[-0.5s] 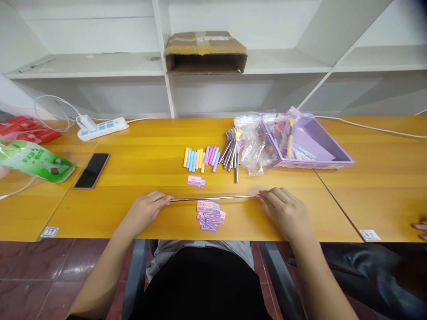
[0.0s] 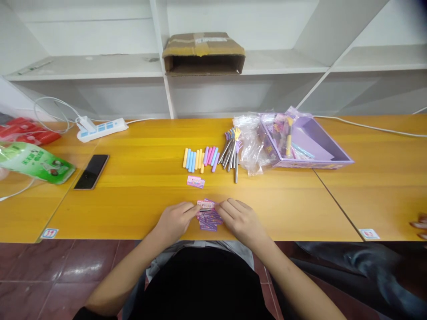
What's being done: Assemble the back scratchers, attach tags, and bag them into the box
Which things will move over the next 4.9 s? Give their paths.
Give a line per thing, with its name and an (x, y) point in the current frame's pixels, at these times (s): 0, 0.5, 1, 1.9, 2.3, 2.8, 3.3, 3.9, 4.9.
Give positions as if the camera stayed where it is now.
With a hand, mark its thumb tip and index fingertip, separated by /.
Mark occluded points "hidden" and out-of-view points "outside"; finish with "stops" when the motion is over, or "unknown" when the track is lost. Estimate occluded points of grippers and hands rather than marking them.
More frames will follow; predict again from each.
pink telescopic back scratcher: (207, 209) (203, 175) (190, 161) (189, 158) (191, 160) (194, 165) (199, 170) (230, 155) (204, 174)
long clear plastic bag: hidden hidden hidden (267, 134) (240, 132) (196, 131) (190, 151) (152, 139) (162, 145)
left hand: (195, 212)/(203, 208) (195, 179)/(197, 177) (182, 168)/(180, 167) (180, 170)/(183, 170) (182, 173)/(188, 174) (194, 176)/(195, 178) (201, 186)/(197, 189) (182, 164)/(179, 170) (185, 166)/(184, 168)
right hand: (219, 209)/(216, 213) (213, 168)/(214, 172) (243, 147)/(244, 149) (263, 146)/(264, 146) unknown

